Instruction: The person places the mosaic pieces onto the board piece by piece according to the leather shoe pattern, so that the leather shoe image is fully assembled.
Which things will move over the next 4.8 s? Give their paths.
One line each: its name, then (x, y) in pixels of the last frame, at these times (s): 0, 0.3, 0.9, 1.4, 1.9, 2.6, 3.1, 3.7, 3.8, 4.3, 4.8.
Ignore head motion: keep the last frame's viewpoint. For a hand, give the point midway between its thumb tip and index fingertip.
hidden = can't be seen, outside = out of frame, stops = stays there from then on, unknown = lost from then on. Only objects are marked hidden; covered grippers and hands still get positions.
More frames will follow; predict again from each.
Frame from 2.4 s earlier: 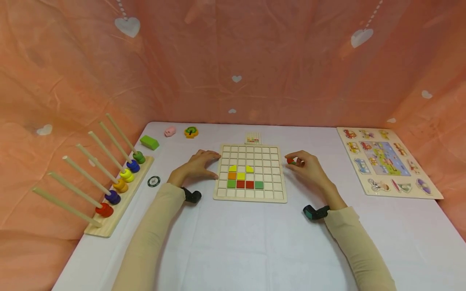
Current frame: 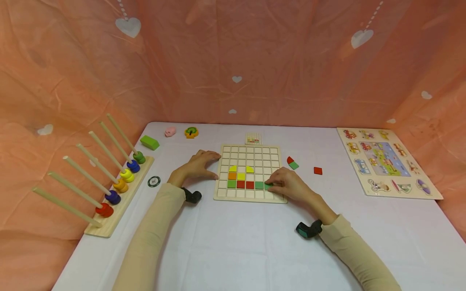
green square mosaic tile: (294, 165) (294, 165) (294, 165) (294, 165) (288, 163) (250, 175) stops
red square mosaic tile: (318, 171) (318, 171) (318, 171) (318, 171) (318, 171) (318, 171) (318, 171) (318, 170) (318, 170) (318, 170) (304, 164)
right hand: (264, 188) (265, 188) (284, 164) (291, 164) (284, 163) (247, 179) (248, 178) (291, 161) (300, 161) (314, 170) (300, 166)

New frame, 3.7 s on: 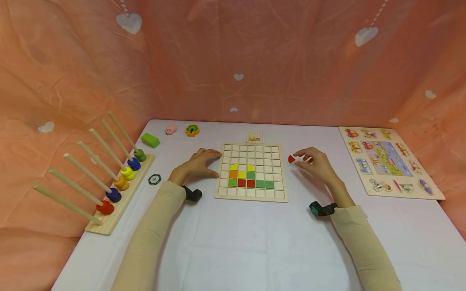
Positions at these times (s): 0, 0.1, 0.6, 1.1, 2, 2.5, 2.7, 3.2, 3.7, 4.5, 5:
red square mosaic tile: (320, 170) (320, 170) (319, 169) (306, 163) (259, 176) stops
red quarter-circle mosaic tile: (291, 158) (291, 158) (291, 158) (291, 158) (291, 158) (291, 158) (291, 158) (291, 159) (293, 160) (273, 171) (269, 176)
right hand: (292, 160) (301, 160) (315, 169) (302, 165) (257, 178) (257, 178) (260, 174) (286, 157) (288, 162) (271, 169) (268, 174)

